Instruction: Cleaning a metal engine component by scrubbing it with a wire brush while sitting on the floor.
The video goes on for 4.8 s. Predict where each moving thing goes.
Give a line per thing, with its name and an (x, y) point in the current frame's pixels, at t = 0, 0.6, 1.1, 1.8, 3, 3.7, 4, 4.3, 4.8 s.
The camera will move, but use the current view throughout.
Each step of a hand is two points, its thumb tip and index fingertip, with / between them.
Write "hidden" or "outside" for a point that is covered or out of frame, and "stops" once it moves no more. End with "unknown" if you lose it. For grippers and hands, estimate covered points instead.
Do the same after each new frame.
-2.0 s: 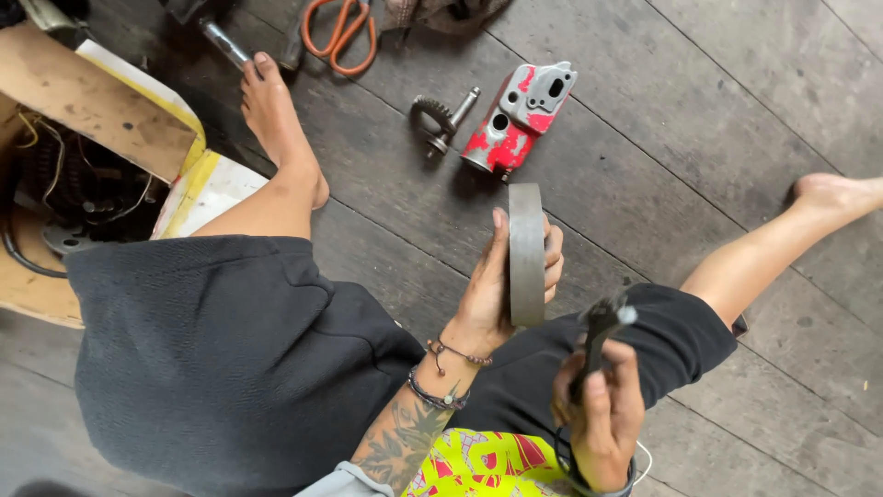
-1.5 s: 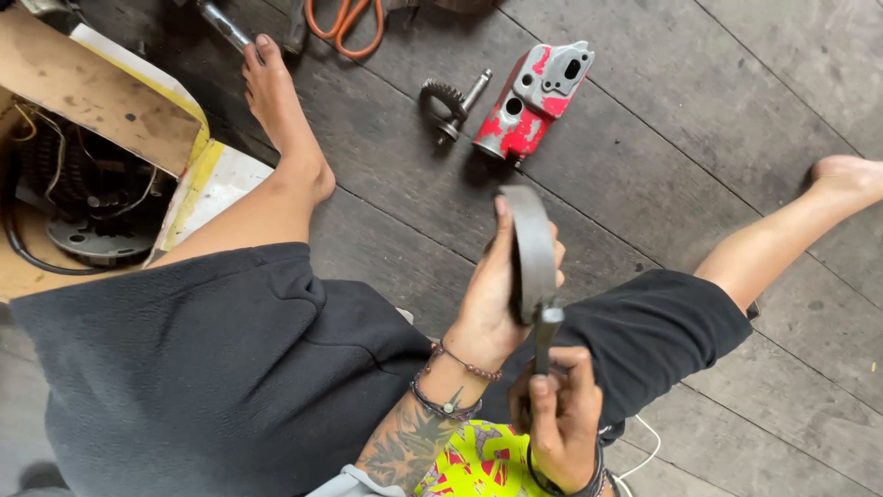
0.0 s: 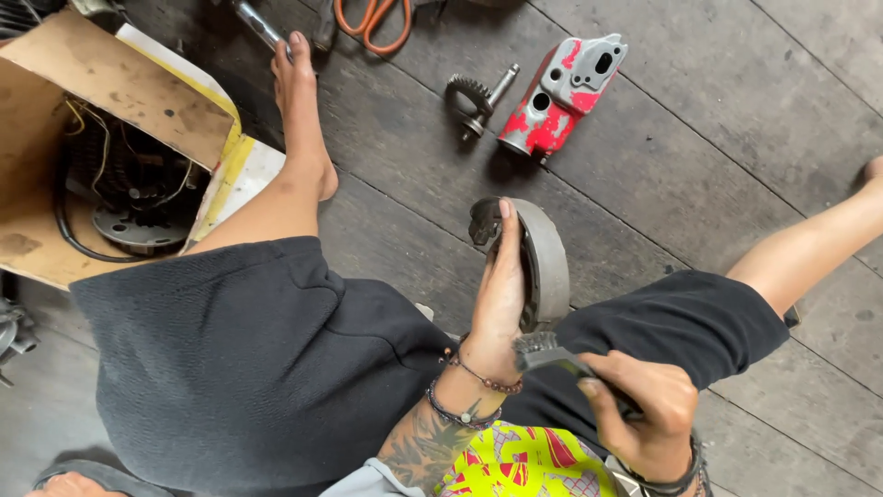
curved grey metal brake shoe: (546, 258) (552, 261) (558, 256) (564, 261) (652, 281) (603, 270) (597, 292) (595, 301) (576, 293)
black-handled wire brush: (585, 371) (626, 360) (616, 363) (618, 380) (768, 315) (801, 302) (765, 292) (764, 300) (752, 299)
left hand: (506, 201)/(513, 225) (510, 211)/(537, 212) (518, 205)/(523, 213) (531, 214)/(545, 221) (619, 308)/(574, 320) (621, 301)/(565, 297) (626, 324)/(566, 303) (625, 329)/(563, 311) (600, 329)/(543, 303)
right hand: (590, 375)/(581, 369) (630, 355)/(619, 352) (615, 362)/(605, 355) (618, 382)/(614, 377) (717, 299)/(726, 279) (778, 292)/(850, 275) (699, 314)/(783, 280) (703, 317)/(785, 288) (676, 313)/(766, 283)

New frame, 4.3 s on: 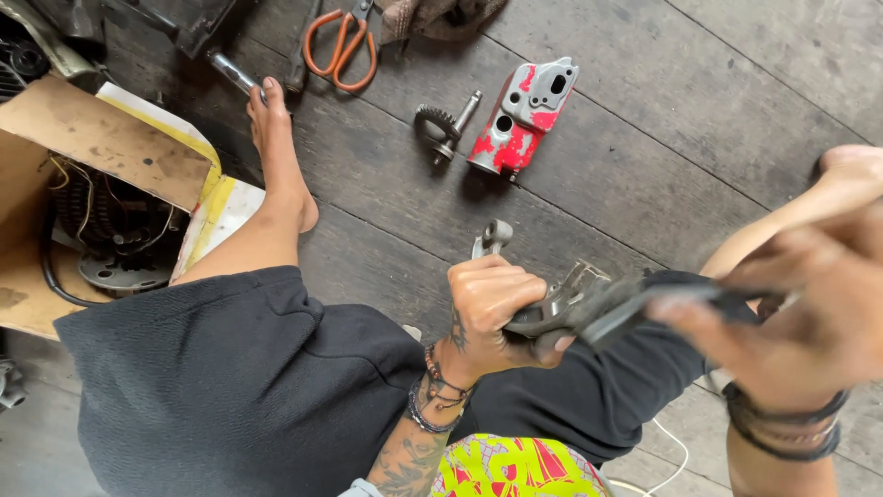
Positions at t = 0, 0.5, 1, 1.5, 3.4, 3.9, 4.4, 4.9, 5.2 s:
curved grey metal brake shoe: (549, 305) (530, 300) (525, 302) (501, 382) (506, 135) (571, 202) (597, 243) (682, 312) (739, 312)
black-handled wire brush: (704, 291) (684, 291) (739, 255) (870, 367) outside (829, 106) (849, 134) outside outside
left hand: (575, 329)/(523, 317) (550, 331)/(504, 311) (549, 341)/(502, 318) (557, 425)/(493, 366) outside outside unknown
right hand: (652, 312)/(722, 278) (618, 310)/(697, 275) (634, 268)/(721, 256) (597, 378)/(795, 350) (691, 19)/(694, 14) (774, 124)/(834, 79) (787, 145)/(848, 110) outside outside

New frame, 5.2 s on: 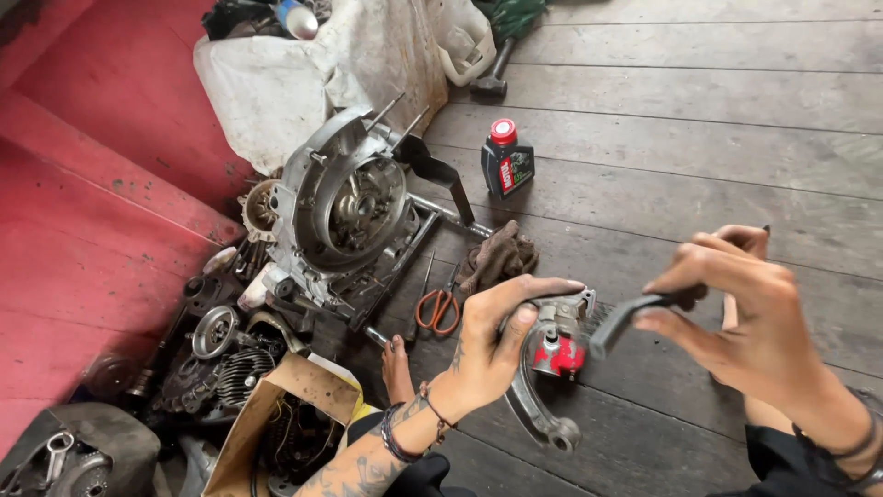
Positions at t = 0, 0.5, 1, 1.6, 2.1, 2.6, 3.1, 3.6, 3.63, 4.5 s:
curved grey metal brake shoe: (519, 376) (516, 375) (513, 367) (513, 354) (511, 360) (532, 352) (528, 337) (536, 343) stops
black-handled wire brush: (676, 294) (677, 303) (667, 296) (689, 282) (680, 297) (669, 305) (677, 313) (667, 323) (667, 323) (667, 339)
left hand: (527, 309)/(574, 288) (523, 314)/(566, 283) (524, 309)/(562, 279) (528, 299)/(552, 274) (531, 316)/(557, 293) (523, 313)/(565, 286) (505, 294)/(555, 264) (513, 294)/(561, 266) (511, 293)/(559, 266) (507, 316)/(586, 273)
right hand: (637, 327)/(651, 304) (641, 330)/(655, 307) (629, 324)/(642, 302) (628, 296)/(660, 287) (616, 313)/(655, 306) (590, 319)/(628, 307) (600, 299)/(654, 313) (595, 310)/(642, 324) (598, 307)/(646, 321) (591, 333)/(645, 341)

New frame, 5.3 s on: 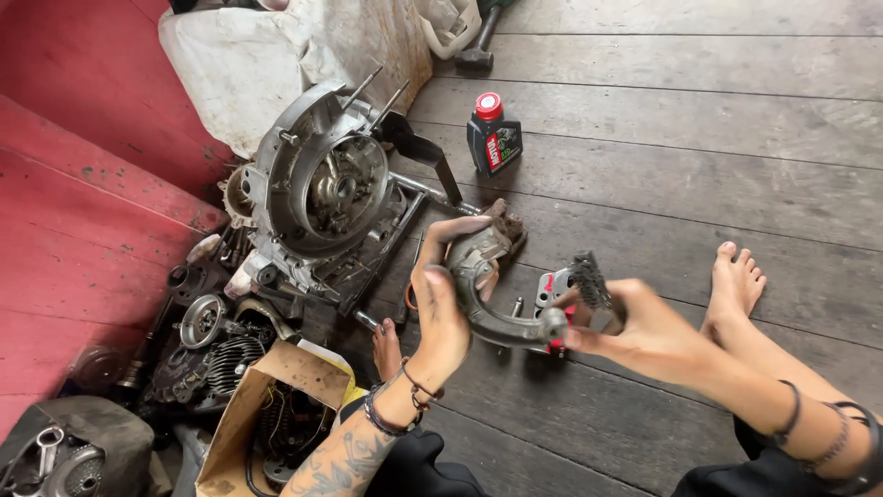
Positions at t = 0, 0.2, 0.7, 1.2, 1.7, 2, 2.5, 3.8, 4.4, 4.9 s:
curved grey metal brake shoe: (479, 312) (494, 310) (516, 302) (535, 333) (534, 326) (525, 322) (532, 315) (542, 349) (530, 327) (548, 294)
black-handled wire brush: (599, 304) (598, 326) (657, 270) (664, 284) (666, 284) (657, 296) (690, 282) (717, 296) (677, 331) (709, 311)
left hand: (419, 267)/(486, 219) (444, 318)/(502, 241) (514, 412)/(557, 242) (554, 455)/(566, 239) (581, 437)/(555, 242) (576, 417)/(546, 241) (575, 402)/(553, 232) (570, 432)/(567, 264) (564, 413)/(549, 247) (578, 376)/(564, 217)
right hand: (555, 342)/(570, 337) (545, 276)/(547, 329) (603, 261)/(615, 247) (606, 272)/(593, 245) (599, 270)/(602, 235) (594, 328)/(631, 230) (673, 297)/(676, 268) (612, 316)/(616, 308) (595, 356)/(597, 348) (631, 339)/(637, 337)

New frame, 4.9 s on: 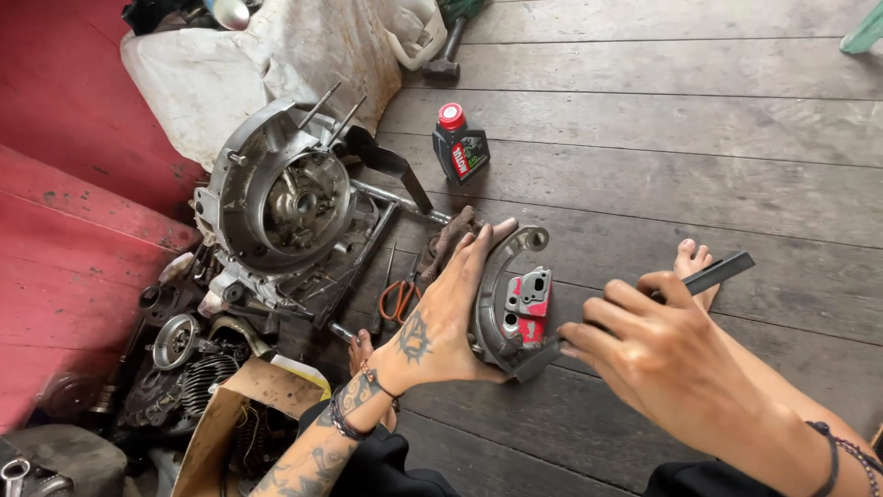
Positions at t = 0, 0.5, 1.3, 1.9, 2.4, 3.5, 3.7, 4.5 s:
curved grey metal brake shoe: (487, 301) (490, 278) (456, 303) (400, 309) (384, 341) (434, 312) (435, 307) (445, 300)
black-handled wire brush: (635, 309) (645, 259) (590, 285) (541, 261) (531, 342) (575, 285) (589, 281) (591, 275)
left hand: (523, 378)/(494, 227) (541, 371)/(499, 205) (506, 405)/(446, 202) (476, 397)/(366, 206) (447, 436)/(347, 231) (501, 391)/(421, 235) (503, 385)/(423, 230) (500, 369)/(428, 224)
right hand: (566, 340)/(572, 338) (647, 271)/(611, 235) (575, 295)/(570, 284) (544, 258)/(549, 267) (531, 344)/(523, 345) (556, 318)/(548, 319) (562, 312)/(554, 315) (551, 295)/(547, 306)

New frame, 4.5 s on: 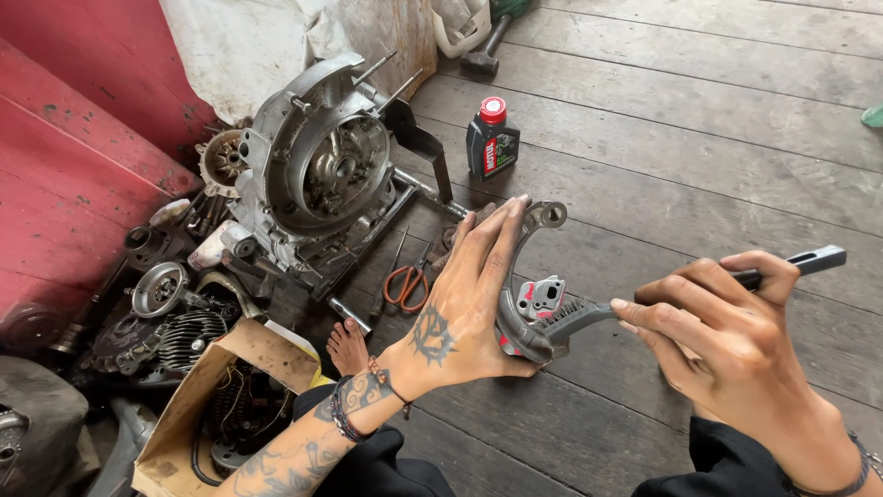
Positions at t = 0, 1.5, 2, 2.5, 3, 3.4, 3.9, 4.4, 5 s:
curved grey metal brake shoe: (509, 293) (532, 291) (500, 298) (470, 291) (483, 305) (487, 331) (482, 319) (514, 319) (509, 331)
black-handled wire brush: (683, 293) (692, 243) (631, 292) (634, 310) (665, 294) (581, 324) (584, 335) (650, 305) (648, 327)
left hand: (545, 371)/(519, 211) (471, 237)/(565, 247) (460, 225)/(501, 202) (476, 212)/(491, 189) (517, 241)/(533, 223) (526, 258)/(546, 241) (485, 212)/(523, 208) (509, 240)/(565, 236) (494, 256)/(560, 260)
right hand: (635, 305)/(625, 316) (683, 238)/(697, 233) (575, 309)/(572, 302) (595, 332)/(599, 325) (618, 311)/(632, 291) (549, 340)/(577, 334) (559, 335)/(578, 337) (614, 308)/(616, 303) (620, 326)/(612, 306)

